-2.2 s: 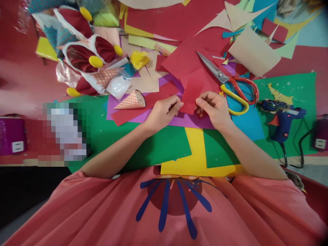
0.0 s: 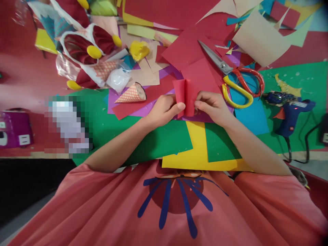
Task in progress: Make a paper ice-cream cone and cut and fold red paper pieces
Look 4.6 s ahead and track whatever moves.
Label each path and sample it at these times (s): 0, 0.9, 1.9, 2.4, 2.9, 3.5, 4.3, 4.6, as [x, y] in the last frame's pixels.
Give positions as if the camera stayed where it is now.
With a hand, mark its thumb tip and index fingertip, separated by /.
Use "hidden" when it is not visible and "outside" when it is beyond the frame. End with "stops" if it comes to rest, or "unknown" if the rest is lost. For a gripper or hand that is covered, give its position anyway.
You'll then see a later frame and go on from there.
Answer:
folded red paper piece: [184, 98] [187, 96] [194, 92] [197, 93] [200, 100] [196, 109] [199, 105] [195, 101]
left hand: [186, 103]/[176, 111] [186, 94]/[170, 105] [189, 98]/[182, 98] [188, 101]/[190, 100] [187, 101]/[195, 102] [185, 104]/[184, 108] [188, 103]/[184, 105] [190, 100]/[184, 105]
right hand: [191, 103]/[196, 109] [191, 98]/[196, 99] [193, 96]/[195, 98] [195, 94]/[197, 96] [196, 94]/[196, 98] [189, 107]/[188, 106] [196, 98]/[194, 98] [190, 102]/[191, 96]

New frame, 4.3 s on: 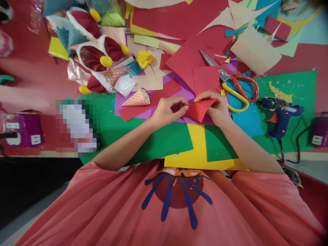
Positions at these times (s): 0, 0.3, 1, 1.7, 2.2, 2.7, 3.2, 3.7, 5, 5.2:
folded red paper piece: [200, 109] [196, 106] [196, 102] [196, 102] [196, 103] [196, 104] [198, 104] [197, 106] [197, 110] [196, 111]
left hand: [189, 107]/[186, 109] [191, 104]/[185, 108] [190, 102]/[190, 100] [189, 104]/[190, 102] [188, 106]/[191, 104] [188, 107]/[193, 104] [185, 108]/[195, 100] [179, 106]/[194, 102] [185, 109]/[197, 108] [185, 110]/[198, 108]
right hand: [197, 104]/[195, 102] [192, 107]/[193, 101] [194, 100]/[197, 96] [190, 106]/[191, 97] [192, 104]/[191, 99] [194, 101]/[196, 96] [193, 102]/[196, 96] [208, 102]/[193, 95] [206, 92]/[196, 100] [197, 99]/[195, 103]

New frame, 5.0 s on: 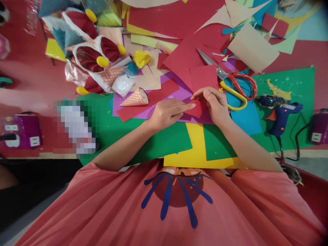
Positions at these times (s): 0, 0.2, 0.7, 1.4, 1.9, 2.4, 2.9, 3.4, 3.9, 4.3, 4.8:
folded red paper piece: [195, 109] [194, 110] [190, 104] [190, 102] [190, 102] [189, 101] [189, 104] [189, 107] [190, 105] [188, 108] [189, 109]
left hand: [183, 109]/[195, 107] [183, 109]/[196, 107] [188, 106]/[189, 99] [186, 101]/[187, 102] [187, 102]/[187, 100] [186, 101]/[187, 101] [188, 104]/[187, 106] [187, 104]/[186, 108] [183, 98]/[180, 105] [185, 106]/[184, 110] [185, 108]/[185, 110]
right hand: [203, 91]/[193, 99] [195, 98]/[193, 102] [196, 98]/[195, 100] [194, 99]/[193, 101] [194, 99]/[193, 102] [194, 100]/[193, 102] [191, 104]/[191, 107] [190, 104]/[191, 108] [195, 97]/[197, 102] [189, 104]/[192, 108] [191, 103]/[193, 108]

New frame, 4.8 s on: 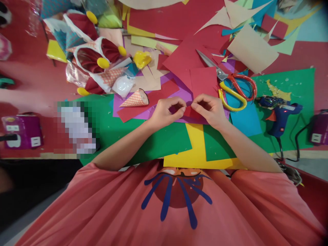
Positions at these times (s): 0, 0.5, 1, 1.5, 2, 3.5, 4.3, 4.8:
folded red paper piece: [189, 109] [193, 100] [193, 102] [195, 104] [196, 105] [197, 109] stops
left hand: [184, 108]/[185, 111] [184, 102]/[186, 101] [187, 106]/[187, 101] [187, 108]/[187, 107] [186, 110]/[187, 110] [188, 119]/[193, 117] [185, 113]/[193, 111] [186, 112]/[192, 111]
right hand: [190, 104]/[192, 109] [201, 97]/[198, 92] [193, 102]/[193, 96] [191, 107]/[191, 95] [190, 108]/[189, 98] [187, 120]/[188, 107] [193, 104]/[192, 103] [193, 103]/[195, 104]

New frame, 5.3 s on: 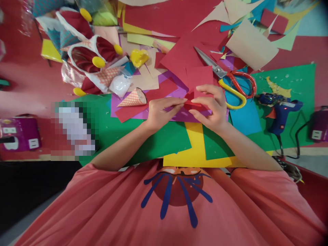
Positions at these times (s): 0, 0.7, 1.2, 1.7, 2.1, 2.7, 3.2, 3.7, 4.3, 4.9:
folded red paper piece: [194, 104] [191, 104] [192, 102] [192, 99] [189, 98] [189, 102] [188, 103] [188, 104] [186, 113] [188, 112]
left hand: [182, 104]/[186, 101] [184, 106]/[187, 105] [184, 107]/[188, 105] [182, 102]/[185, 99] [182, 102]/[181, 95] [185, 100]/[182, 102] [187, 101]/[182, 106] [186, 101]/[182, 108] [190, 104]/[178, 114] [194, 110]/[182, 118]
right hand: [191, 112]/[190, 102] [191, 110]/[188, 107] [196, 105]/[194, 103] [192, 107]/[192, 99] [191, 101]/[193, 102] [189, 102]/[198, 94] [186, 103]/[193, 109] [185, 104]/[193, 110] [186, 106]/[192, 111] [190, 100]/[194, 112]

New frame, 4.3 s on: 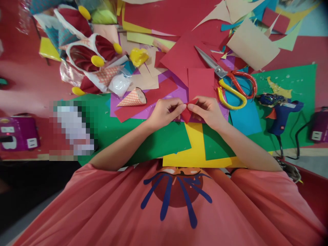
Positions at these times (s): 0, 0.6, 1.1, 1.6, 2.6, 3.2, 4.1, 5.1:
folded red paper piece: [186, 113] [188, 113] [188, 106] [190, 102] [190, 104] [188, 104] [188, 103] [187, 107]
left hand: [190, 105]/[178, 114] [194, 110]/[182, 118] [191, 104]/[180, 114] [194, 108]/[180, 115] [188, 103]/[180, 111] [188, 104]/[180, 106] [187, 106]/[186, 104] [185, 102]/[179, 103]
right hand: [186, 106]/[192, 111] [190, 100]/[194, 112] [185, 108]/[194, 113] [188, 102]/[194, 110] [187, 104]/[196, 111] stops

